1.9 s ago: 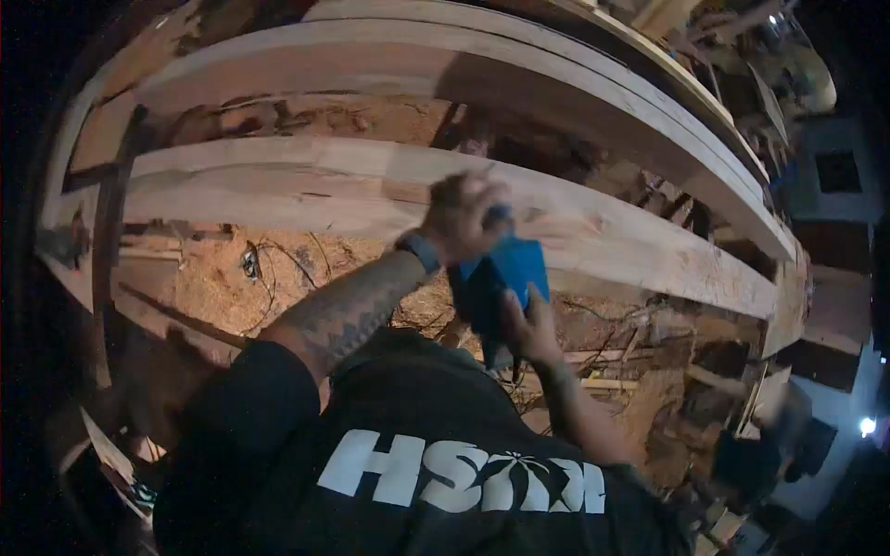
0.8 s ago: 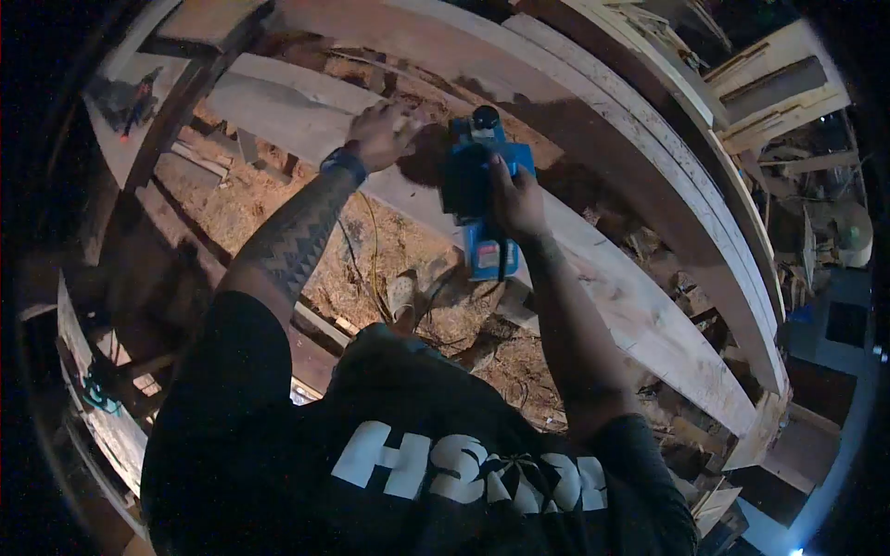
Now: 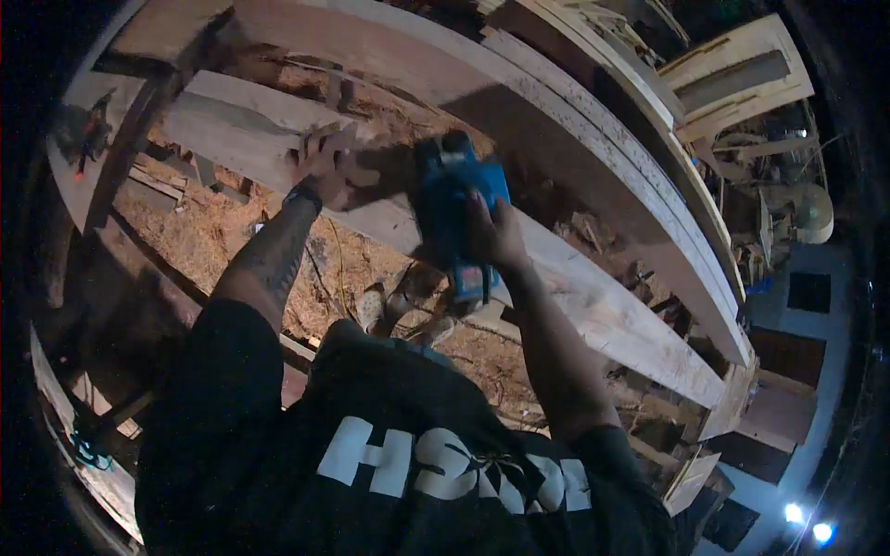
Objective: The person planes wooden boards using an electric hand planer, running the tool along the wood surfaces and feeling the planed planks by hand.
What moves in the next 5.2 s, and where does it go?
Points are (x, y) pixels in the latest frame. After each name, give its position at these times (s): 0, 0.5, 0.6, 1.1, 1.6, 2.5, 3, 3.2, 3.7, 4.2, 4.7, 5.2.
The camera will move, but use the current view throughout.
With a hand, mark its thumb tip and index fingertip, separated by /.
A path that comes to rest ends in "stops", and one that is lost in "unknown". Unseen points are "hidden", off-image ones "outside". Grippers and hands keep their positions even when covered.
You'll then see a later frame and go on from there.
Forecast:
blue electric hand planer: (463, 211) (527, 285) (520, 275) (371, 189) (368, 187) (470, 228) (336, 167) (288, 145) (407, 212) (553, 289) (468, 226) (371, 181)
left hand: (340, 161)/(337, 134) (277, 333)/(269, 328) (302, 371)/(299, 368) (339, 360)/(334, 353) (317, 202)/(301, 191) (362, 262)/(350, 255) (362, 371)/(359, 375) (341, 345)/(337, 353) (361, 327)/(352, 334) (557, 253)/(541, 238) (376, 190)/(364, 182) (364, 354)/(359, 357)
right hand: (474, 199)/(474, 193) (560, 307)/(555, 302) (551, 287)/(544, 280) (358, 162)/(381, 172) (361, 161)/(375, 170) (488, 219)/(487, 223) (321, 139)/(345, 151) (260, 117)/(285, 125) (419, 195)/(422, 204) (585, 293)/(571, 277) (491, 222)/(482, 218) (373, 160)/(385, 169)

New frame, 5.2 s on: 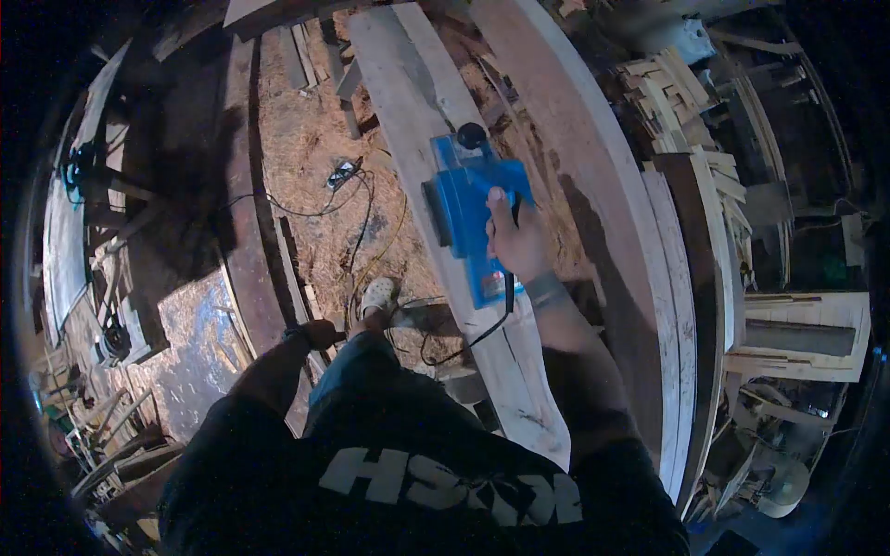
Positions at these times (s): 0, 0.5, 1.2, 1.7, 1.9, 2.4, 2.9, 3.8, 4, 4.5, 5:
blue electric hand planer: (477, 210) (428, 103) (528, 375) (514, 297) (494, 250) (452, 161) (422, 85) (535, 427) (532, 370) (479, 228) (439, 137)
left hand: (341, 337)/(335, 336) (331, 309)/(329, 313) (364, 314)/(357, 312) (351, 311)/(336, 316) (348, 296)/(345, 297) (334, 312)/(324, 320) (317, 307)/(310, 313) (546, 416)/(552, 401) (532, 316)/(534, 299) (345, 335)/(327, 334) (338, 312)/(335, 316)
right hand: (493, 194)/(494, 211) (429, 58)/(438, 85) (552, 402)/(549, 388) (537, 320)/(530, 316) (516, 252)/(510, 263) (466, 133)/(471, 163) (419, 42)/(427, 68) (553, 459)/(557, 434) (546, 398)/(550, 382) (491, 218)/(495, 232) (447, 100)/(454, 129)

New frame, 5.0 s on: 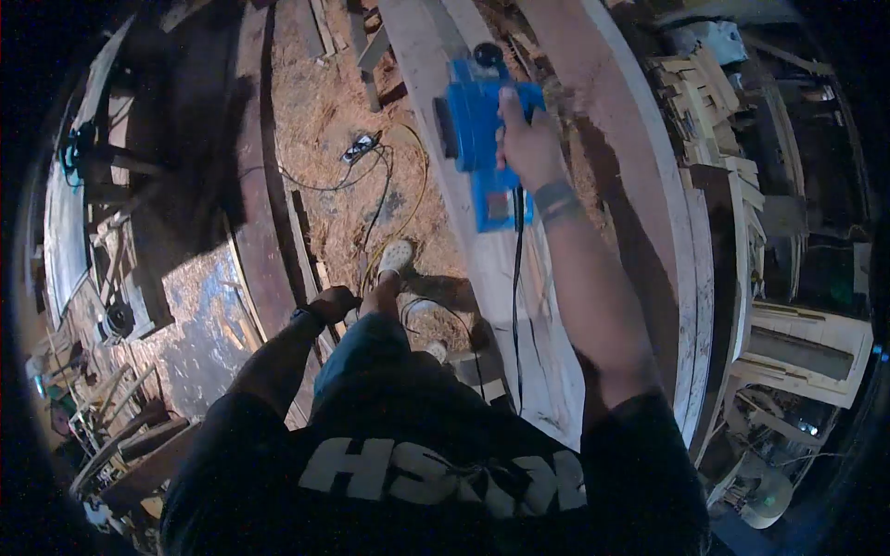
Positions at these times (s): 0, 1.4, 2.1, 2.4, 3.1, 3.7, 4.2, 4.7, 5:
blue electric hand planer: (489, 133) (563, 361) (495, 130) (465, 60) (537, 263) (557, 402) (535, 262) (517, 204) (504, 162)
left hand: (357, 302)/(353, 305) (379, 307)/(371, 305) (365, 305)/(365, 305) (348, 296)/(337, 303) (522, 207)/(510, 180) (576, 361)/(583, 345) (335, 313)/(323, 308) (385, 278)/(375, 277) (382, 307)/(374, 307)
right hand: (503, 94)/(505, 125) (586, 384)/(584, 365) (510, 89)/(513, 120) (475, 13)/(481, 45) (553, 272)/(545, 275) (573, 431)/(571, 412) (558, 262)/(548, 275) (541, 177)/(532, 205) (524, 129)/(520, 159)

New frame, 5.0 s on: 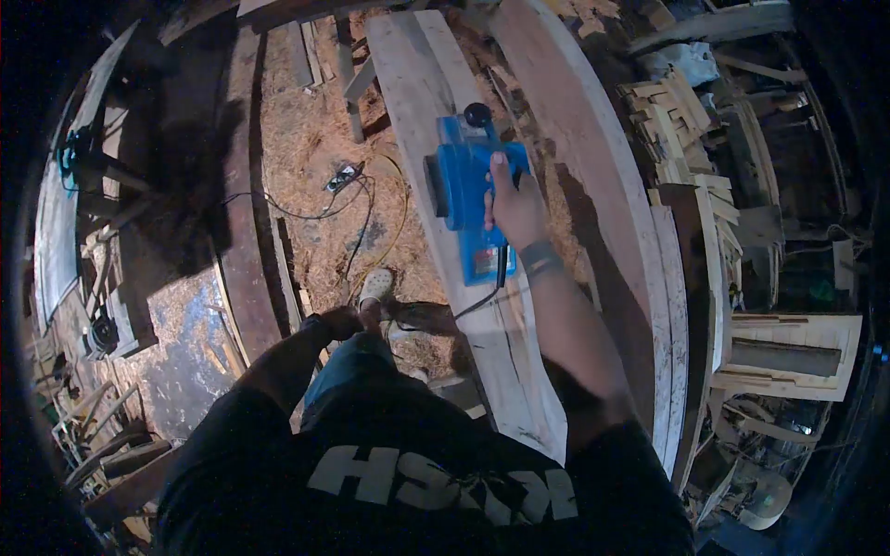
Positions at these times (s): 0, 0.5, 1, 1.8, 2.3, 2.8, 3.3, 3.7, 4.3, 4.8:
blue electric hand planer: (478, 188) (449, 118) (447, 112) (541, 392) (516, 288) (492, 231) (465, 149) (436, 72) (530, 389) (540, 375)
left hand: (365, 330)/(357, 331) (338, 324)/(331, 325) (306, 276)/(305, 274) (362, 334)/(356, 333) (351, 332)/(359, 331) (349, 329)/(343, 327) (348, 330)/(339, 329) (319, 320)/(311, 324) (413, 227)/(427, 244) (420, 238)/(434, 260)
right hand: (495, 157)/(493, 185) (463, 73)/(465, 102) (452, 68)/(452, 92) (561, 425)/(560, 409) (535, 282)/(528, 295) (510, 206)/(506, 229) (472, 110)/(476, 141) (437, 24)/(436, 62) (553, 424)/(550, 411) (559, 405)/(556, 390)

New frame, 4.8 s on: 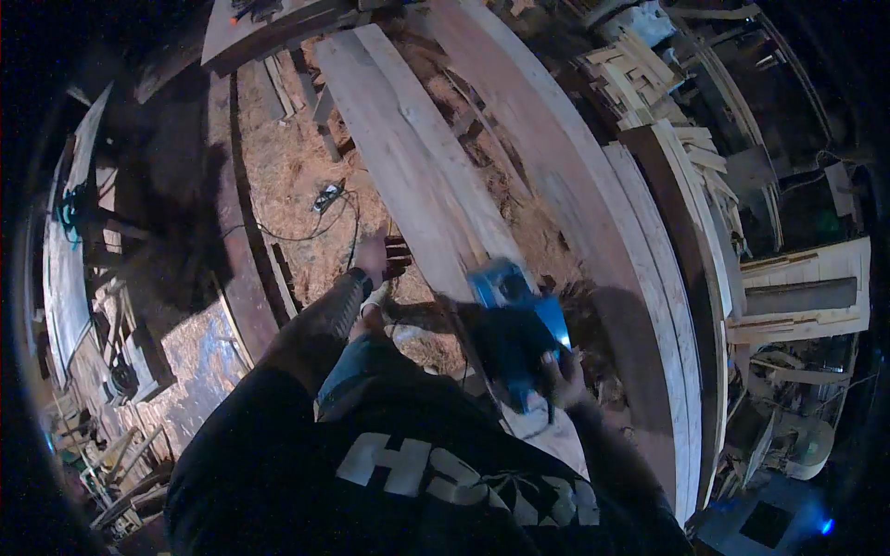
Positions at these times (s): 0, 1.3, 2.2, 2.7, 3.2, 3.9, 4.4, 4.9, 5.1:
blue electric hand planer: (519, 329) (397, 124) (427, 189) (544, 411) (482, 273) (414, 158) (368, 87) (403, 143) (490, 289)
left hand: (386, 222)/(404, 241) (350, 312)/(342, 320) (346, 217)/(340, 214) (553, 404)/(547, 382) (371, 249)/(361, 248) (355, 291)/(345, 294) (333, 318)/(324, 331) (321, 259)/(330, 270) (357, 212)/(373, 229)
right hand: (544, 356)/(541, 344) (396, 87)/(409, 116) (434, 170)/(440, 189) (568, 443)/(566, 424) (500, 275)/(498, 279) (418, 129)/(429, 154) (362, 46)/(374, 67) (407, 111)/(416, 139) (512, 302)/(510, 300)

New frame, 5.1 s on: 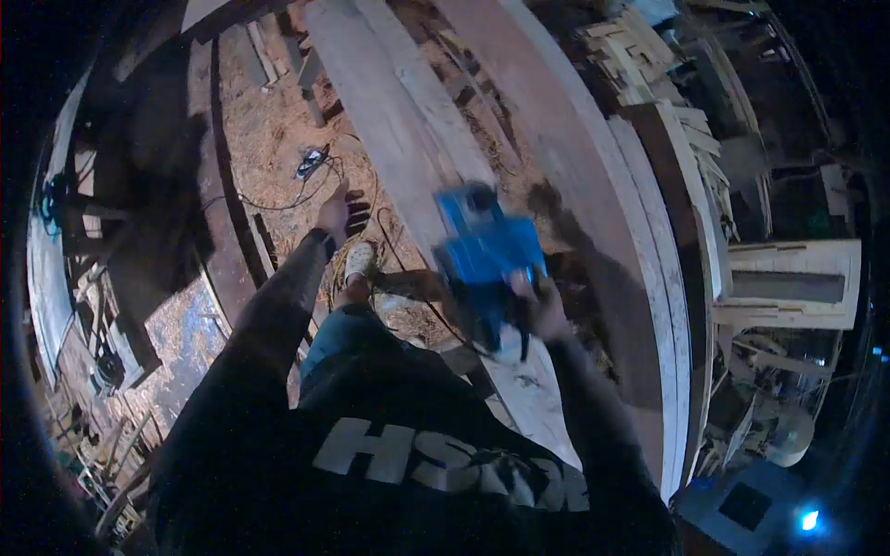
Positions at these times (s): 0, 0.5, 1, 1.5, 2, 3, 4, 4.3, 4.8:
blue electric hand planer: (489, 263) (547, 387) (487, 250) (395, 86) (487, 243) (467, 211) (374, 56) (444, 178) (536, 335)
left hand: (345, 179)/(362, 197) (381, 194)/(397, 211) (347, 301)/(347, 303) (327, 286)/(322, 292) (346, 204)/(359, 216) (353, 236)/(363, 251) (315, 286)/(318, 299) (326, 275)/(327, 270) (370, 283)/(355, 286)
right hand: (514, 277)/(510, 274) (575, 421)/(576, 402) (513, 241)/(508, 254) (391, 39)/(402, 65) (512, 241)/(510, 248) (484, 202)/(484, 217) (367, 11)/(375, 37) (467, 154)/(464, 179) (571, 371)/(567, 356)

